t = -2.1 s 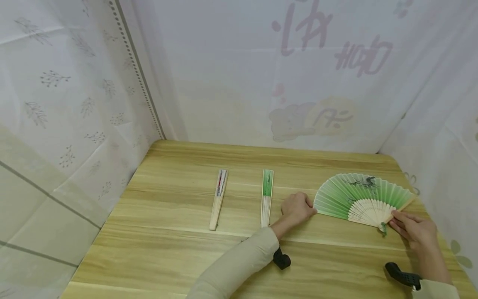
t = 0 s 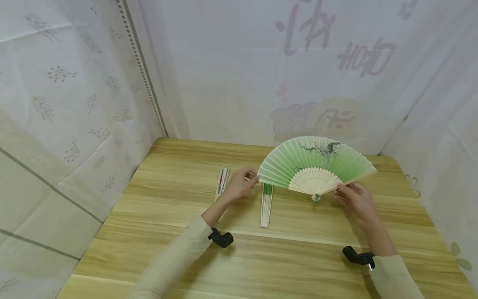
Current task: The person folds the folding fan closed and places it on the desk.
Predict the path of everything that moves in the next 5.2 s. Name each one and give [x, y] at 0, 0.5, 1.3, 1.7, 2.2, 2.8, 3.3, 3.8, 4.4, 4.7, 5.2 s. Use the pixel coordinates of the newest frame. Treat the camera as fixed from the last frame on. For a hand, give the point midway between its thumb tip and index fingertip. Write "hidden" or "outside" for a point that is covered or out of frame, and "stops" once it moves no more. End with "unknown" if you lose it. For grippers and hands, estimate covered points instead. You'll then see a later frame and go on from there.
green folding fan: [316, 166] [291, 155] [274, 155] [272, 153] [272, 153] [271, 156] stops
left hand: [253, 179] [227, 168] [211, 167] [209, 164] [210, 160] [212, 159] [214, 157] [215, 156] [217, 155] stops
right hand: [335, 185] [317, 174] [301, 173] [299, 172] [298, 171] [298, 170] [297, 170] stops

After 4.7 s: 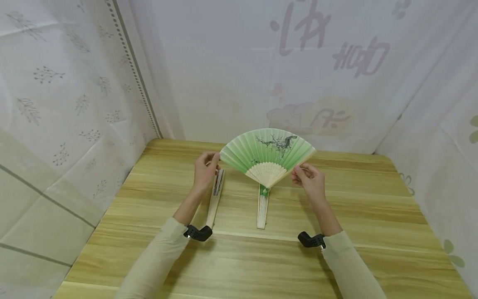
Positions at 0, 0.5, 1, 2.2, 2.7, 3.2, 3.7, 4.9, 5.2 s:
left hand: [213, 155] [214, 154] [216, 153] [214, 152] [215, 152] [218, 152] [221, 152] [227, 148] [228, 148]
right hand: [290, 168] [289, 169] [287, 169] [282, 166] [280, 165] [277, 165] [276, 165] [272, 165] [271, 165]

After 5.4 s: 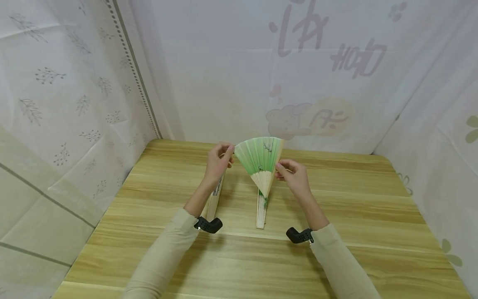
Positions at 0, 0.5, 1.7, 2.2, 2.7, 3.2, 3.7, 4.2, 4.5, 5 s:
left hand: [228, 148] [230, 148] [235, 147] [238, 147] [237, 147] [237, 146] [237, 146] [238, 148] [240, 150] [246, 158]
right hand: [270, 166] [269, 166] [265, 166] [264, 167] [263, 170] [261, 173] [262, 176] stops

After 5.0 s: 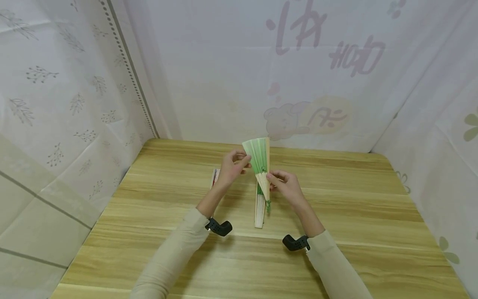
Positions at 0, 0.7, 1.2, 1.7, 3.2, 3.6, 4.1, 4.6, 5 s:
left hand: [244, 157] [249, 161] [253, 168] [254, 169] stops

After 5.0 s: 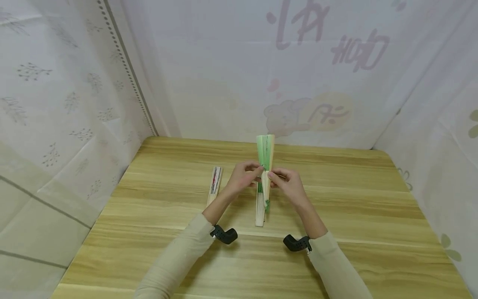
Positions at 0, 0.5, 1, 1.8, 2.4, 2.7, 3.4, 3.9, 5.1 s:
green folding fan: [266, 166] [265, 167] [266, 167] [265, 171] [270, 171] [273, 175] [293, 186] [309, 196] [316, 205]
left hand: [258, 169] [257, 170] [258, 167] [258, 165] [262, 173] [265, 176] [284, 188] [301, 197] [308, 207]
right hand: [262, 174] [261, 175] [262, 175] [260, 178] [266, 175] [270, 175] [291, 188] [307, 196] [315, 208]

